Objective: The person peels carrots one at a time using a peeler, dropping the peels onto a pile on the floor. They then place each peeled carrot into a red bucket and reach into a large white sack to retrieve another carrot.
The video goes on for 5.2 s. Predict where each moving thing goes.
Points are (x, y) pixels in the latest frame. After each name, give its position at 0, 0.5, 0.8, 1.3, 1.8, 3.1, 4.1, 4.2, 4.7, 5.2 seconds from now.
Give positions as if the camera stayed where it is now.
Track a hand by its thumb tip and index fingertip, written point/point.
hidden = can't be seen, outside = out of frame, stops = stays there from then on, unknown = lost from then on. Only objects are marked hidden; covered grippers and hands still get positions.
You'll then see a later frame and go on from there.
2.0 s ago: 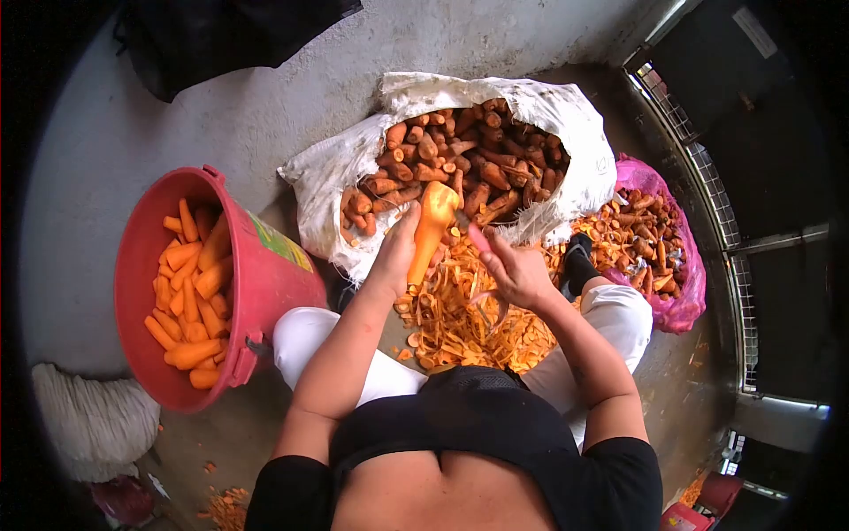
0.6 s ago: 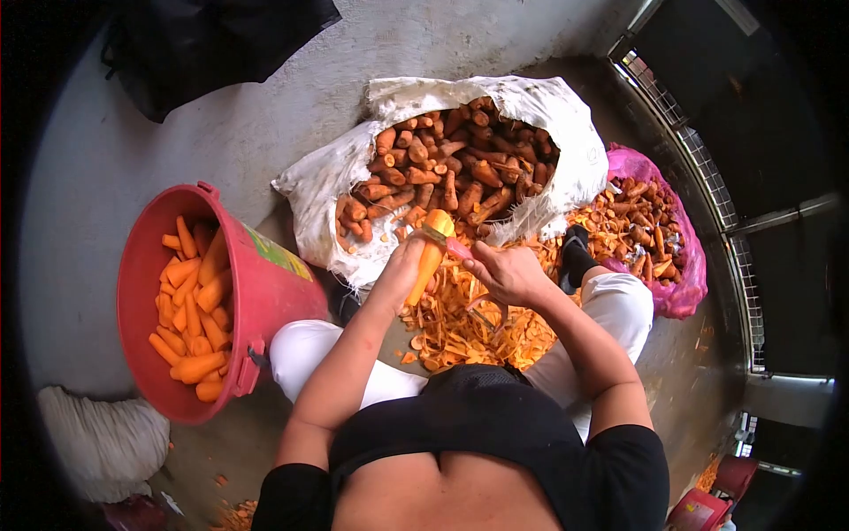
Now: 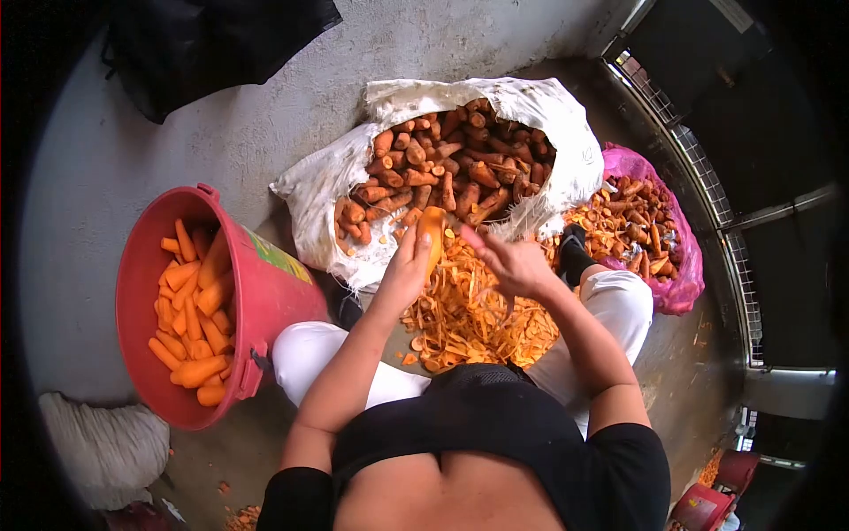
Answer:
peeled tapered carrot: (430, 242) (433, 249) (430, 251) (436, 260) (440, 254) (222, 228) hidden hidden hidden hidden
pink-handled knife: (464, 232) (489, 220) (450, 247) (468, 232) (489, 226) (519, 189) (466, 221) (458, 213) (435, 139) (414, 135)
metal Y-shaped peeler: (499, 300) (502, 278) (485, 319) (494, 299) (512, 290) (518, 255) (463, 252) (452, 244) (424, 168) (407, 170)
left hand: (423, 233)/(428, 226) (423, 235)/(440, 239) (415, 231)/(438, 250) (424, 240)/(440, 262) (422, 230)/(454, 250) (212, 217)/(211, 227) (386, 187)/(401, 186) (379, 183)/(394, 183) (368, 180)/(381, 180) (370, 177)/(384, 177)
right hand: (480, 254)/(489, 248) (494, 235)/(508, 237) (469, 269)/(482, 265) (480, 256)/(495, 254) (502, 235)/(494, 256) (520, 204)/(504, 226) (456, 233)/(460, 240) (449, 223)/(452, 227) (421, 154)/(434, 156) (404, 153)/(421, 156)

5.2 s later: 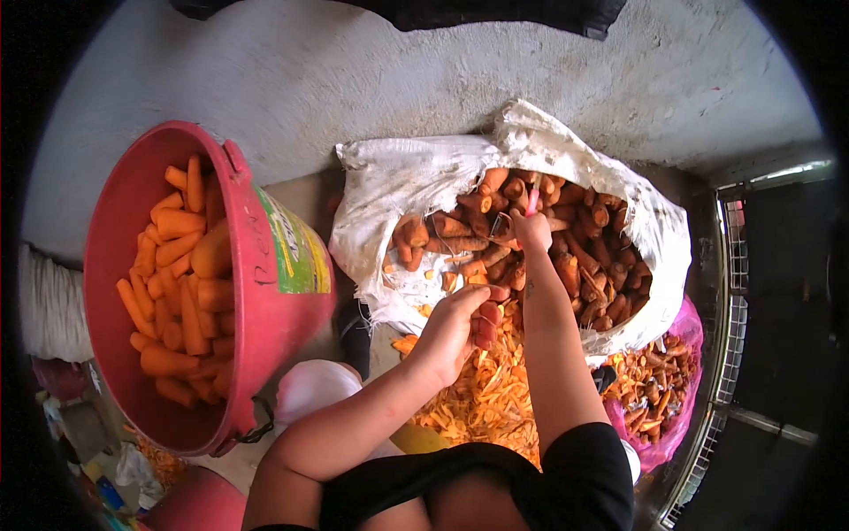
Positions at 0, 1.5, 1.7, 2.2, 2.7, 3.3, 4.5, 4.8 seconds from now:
large thick carrot: hidden (488, 362) (486, 361) (489, 372) (496, 411) (491, 381) (499, 393) (498, 426)
pink-handled knife: (535, 196) (527, 423) (522, 415) (528, 406) (540, 396) (547, 400) (529, 376) (549, 391)
metal Y-shaped peeler: (504, 230) (486, 478) (486, 472) (490, 461) (508, 423) (498, 440) (489, 422) (516, 413)
left hand: (484, 288)/(501, 296) (487, 364)/(496, 351) (477, 362)/(492, 351) (485, 377)/(497, 363) (520, 423)/(516, 406) (500, 396)/(506, 371) (507, 409)/(504, 383) (514, 438)/(517, 420)
right hand: (513, 211)/(526, 223) (522, 430)/(511, 423) (521, 421)/(506, 418) (524, 416)/(508, 409) (518, 417)/(536, 397) (536, 410)/(539, 388) (518, 390)/(522, 374) (527, 402)/(544, 387)

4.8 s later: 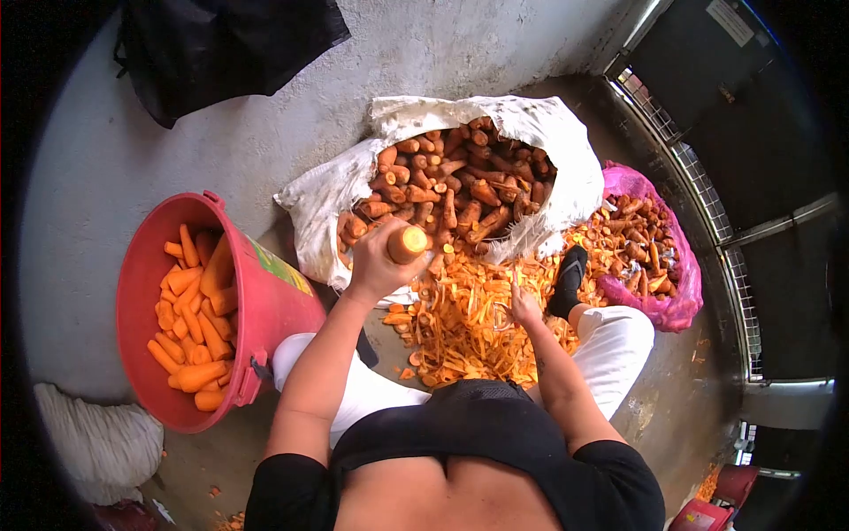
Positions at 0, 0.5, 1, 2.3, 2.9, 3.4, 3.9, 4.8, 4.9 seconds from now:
large thick carrot: (403, 244) (387, 261) (393, 228) (446, 268) (451, 271) (458, 289) (457, 277) (448, 273) (451, 272)
pink-handled knife: (515, 279) (512, 285) (498, 300) stops
metal Y-shaped peeler: (504, 316) (502, 319) (511, 292) (456, 272) (463, 282) (480, 260) (514, 231) (468, 284) (469, 287)
left hand: (426, 253)/(412, 232) (414, 257)/(397, 240) (372, 203)/(390, 208) (442, 240)/(461, 249) (449, 246)/(466, 255) (454, 256)/(471, 271) (451, 251)/(472, 269) (443, 249)/(461, 254) (443, 248)/(461, 254)
right hand: (505, 300)/(514, 282) (507, 311)/(514, 291) (510, 287)/(517, 273) (465, 236)/(487, 251) (472, 243)/(492, 259) (484, 228)/(499, 244) (522, 197)/(525, 211) (471, 247)/(494, 263) (472, 247)/(495, 262)

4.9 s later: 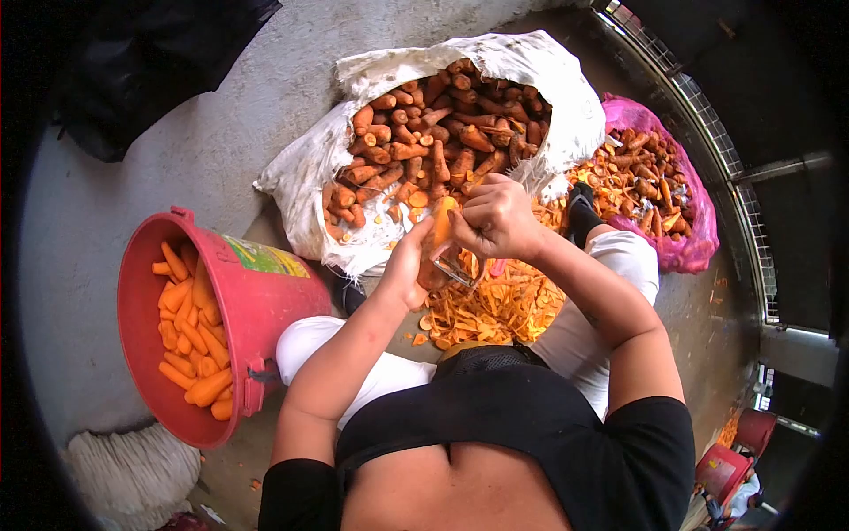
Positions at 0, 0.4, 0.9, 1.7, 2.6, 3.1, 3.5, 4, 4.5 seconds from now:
large thick carrot: (439, 242) (455, 247) (437, 242) (451, 247) (437, 239) (455, 247) (434, 234) (438, 236) (447, 236)
metal Y-shaped peeler: (459, 262) (506, 180) (459, 256) (493, 191) (457, 256) (501, 176) (465, 225) (456, 255) (497, 174)
left hand: (426, 217)/(449, 220) (438, 225)/(469, 235) (424, 213)/(448, 217) (432, 216)/(459, 224) (427, 213)/(451, 212) (443, 226)/(470, 235) (417, 209)/(443, 211) (425, 211)/(448, 214) (433, 210)/(464, 224)
right hand: (456, 215)/(486, 229) (510, 144)/(526, 165) (457, 210)/(483, 227) (498, 151)/(510, 167) (457, 208)/(485, 227) (505, 142)/(523, 163) (471, 180)/(488, 199) (457, 207)/(482, 225) (506, 142)/(521, 164)

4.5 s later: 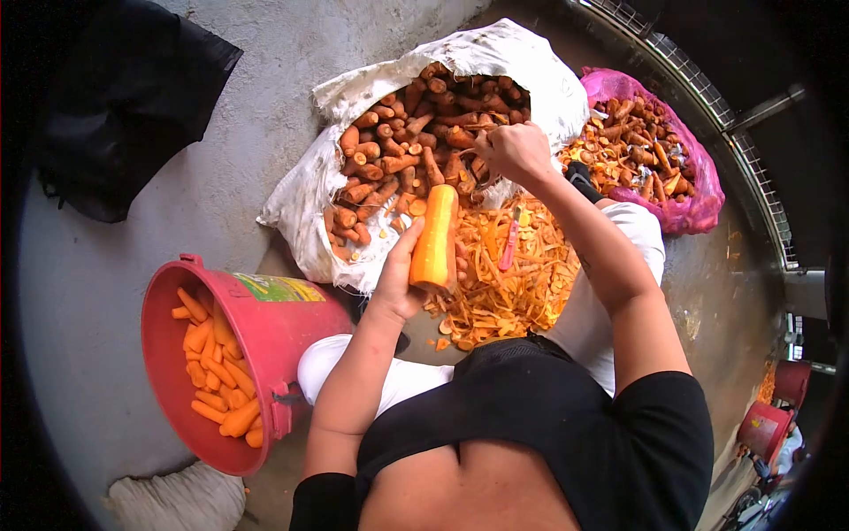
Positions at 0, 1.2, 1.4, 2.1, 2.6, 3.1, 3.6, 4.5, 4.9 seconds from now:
metal Y-shaped peeler: (479, 170) (445, 263) (446, 263) (460, 223) (446, 250) (469, 172) (452, 231) (460, 199) (472, 179)
left hand: (418, 217)/(452, 225) (412, 218)/(433, 212) (412, 216)/(434, 211) (412, 213)/(437, 209) (409, 219)/(432, 216) (432, 228)/(460, 237) (407, 211)/(433, 212) (427, 222)/(454, 228) (417, 213)/(449, 217)
right hand: (481, 137)/(501, 155) (440, 215)/(468, 224) (439, 215)/(467, 227) (454, 179)/(469, 190) (440, 210)/(472, 219) (475, 136)/(496, 150) (451, 184)/(473, 197) (460, 158)/(475, 173) (476, 139)/(492, 160)

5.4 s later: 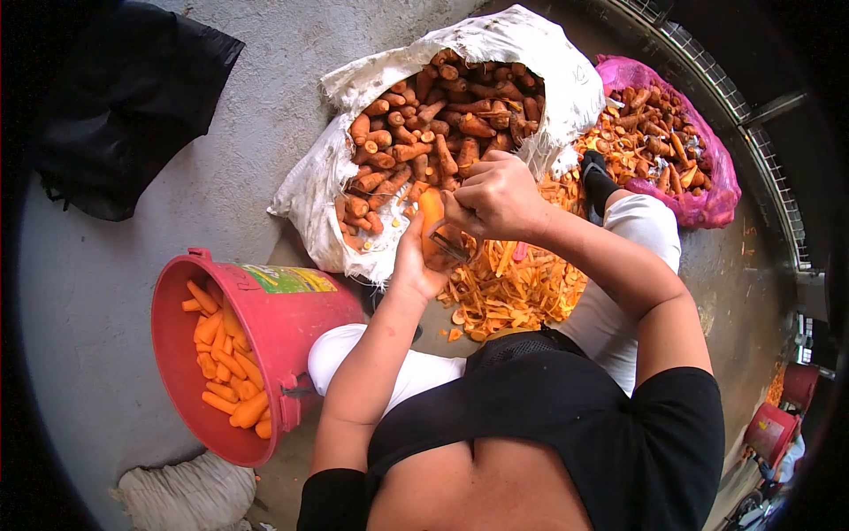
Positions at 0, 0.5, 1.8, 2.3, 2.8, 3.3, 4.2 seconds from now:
large thick carrot: (435, 227) (452, 236) (460, 242) (434, 231) (456, 246) (441, 232) (462, 241)
metal Y-shaped peeler: (455, 240) (478, 179) (509, 139) (454, 244) (472, 197) (463, 200) (499, 157)
left hand: (420, 208)/(444, 207) (437, 213)/(467, 224) (447, 218)/(475, 227) (418, 209)/(443, 205) (443, 220)/(471, 228) (423, 208)/(449, 206) (447, 216)/(482, 225)
right hand: (455, 197)/(483, 210) (479, 140)/(501, 156) (518, 92)/(535, 121) (456, 203)/(481, 216) (473, 152)/(489, 168) (465, 155)/(479, 171) (501, 121)/(518, 137)

